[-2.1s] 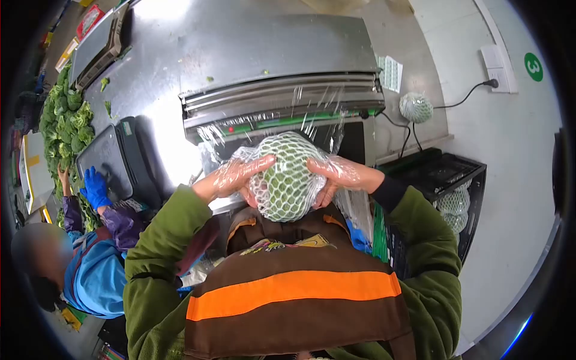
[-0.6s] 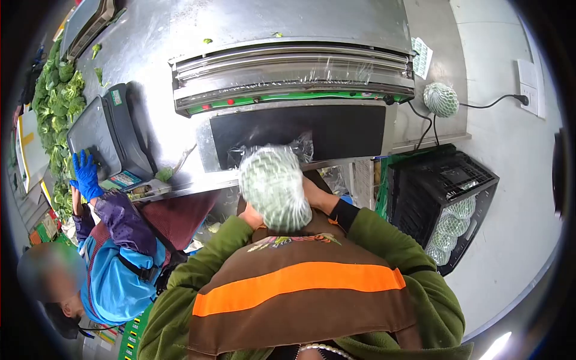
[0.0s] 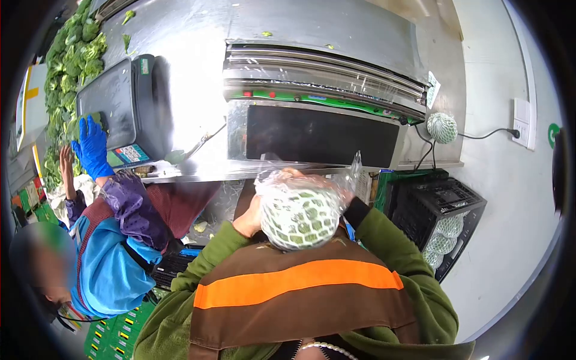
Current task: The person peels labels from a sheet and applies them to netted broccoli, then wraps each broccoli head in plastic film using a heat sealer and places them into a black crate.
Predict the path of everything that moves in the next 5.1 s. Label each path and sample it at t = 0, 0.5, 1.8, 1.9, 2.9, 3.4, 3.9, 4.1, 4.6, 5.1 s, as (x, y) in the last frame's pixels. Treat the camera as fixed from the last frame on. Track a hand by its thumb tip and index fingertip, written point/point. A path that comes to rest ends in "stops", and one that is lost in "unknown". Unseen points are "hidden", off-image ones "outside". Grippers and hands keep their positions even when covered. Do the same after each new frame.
film-wrapped broccoli in white foam net: (300, 212) (298, 231) (358, 232) (372, 235) (412, 226) (418, 235) (412, 235) hidden hidden hidden
left hand: (287, 183)/(300, 181) (284, 199)/(296, 186) (369, 275)/(397, 222) (381, 274)/(399, 231) (424, 230)/(432, 228) (423, 230)/(430, 228) (428, 238)/(438, 235) (435, 234)/(440, 229) (210, 136)/(208, 128) (135, 141)/(139, 135)
right hand: (303, 192)/(289, 185) (272, 187)/(288, 191) (354, 201)/(348, 188) (368, 208)/(365, 194) (423, 229)/(412, 231) (429, 234)/(417, 229) (416, 240)/(419, 230) (447, 238)/(447, 231) (278, 131)/(275, 109) (159, 170)/(153, 157)

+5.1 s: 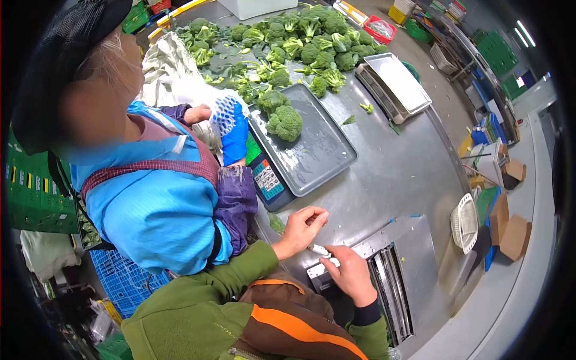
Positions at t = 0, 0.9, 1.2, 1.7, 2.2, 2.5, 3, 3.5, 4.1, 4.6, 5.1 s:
broccoli in white foam net: (284, 121) (284, 121) (284, 121) (284, 121) (284, 121) (284, 121) (301, 134) (430, 255) (424, 282) stops
clear plastic film sheet: hidden hidden hidden hidden hidden hidden hidden hidden (403, 314) (400, 311) (446, 313)
left hand: (325, 216)/(326, 215) (333, 216)/(335, 217) (343, 221)/(345, 223) (345, 223)/(346, 226) (323, 181)/(324, 178) (293, 120)/(281, 113) (292, 115)/(288, 114) (441, 238)/(440, 235) (411, 270)/(414, 268) (390, 278)/(397, 280) (457, 268)/(453, 266)
right hand: (325, 261)/(330, 249) (309, 267)/(314, 258) (304, 275)/(309, 266) (312, 266)/(316, 262) (357, 188)/(360, 181) (338, 156)/(345, 155) (321, 130)/(330, 128) (438, 278)/(446, 260) (406, 337)/(411, 335) (408, 334)/(412, 331) (452, 334)/(451, 332)

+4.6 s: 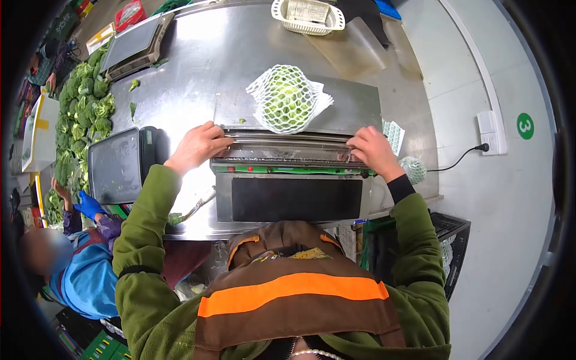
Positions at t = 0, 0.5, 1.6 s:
broccoli in white foam net: (286, 99) (286, 99) (286, 227)
clear plastic film sheet: (288, 151) (278, 100) (310, 207)
left hand: (221, 149)/(228, 142) (185, 78)/(188, 81) (262, 210)/(266, 221)
right hand: (354, 150)/(351, 143) (372, 94)/(372, 94) (324, 218)/(307, 233)

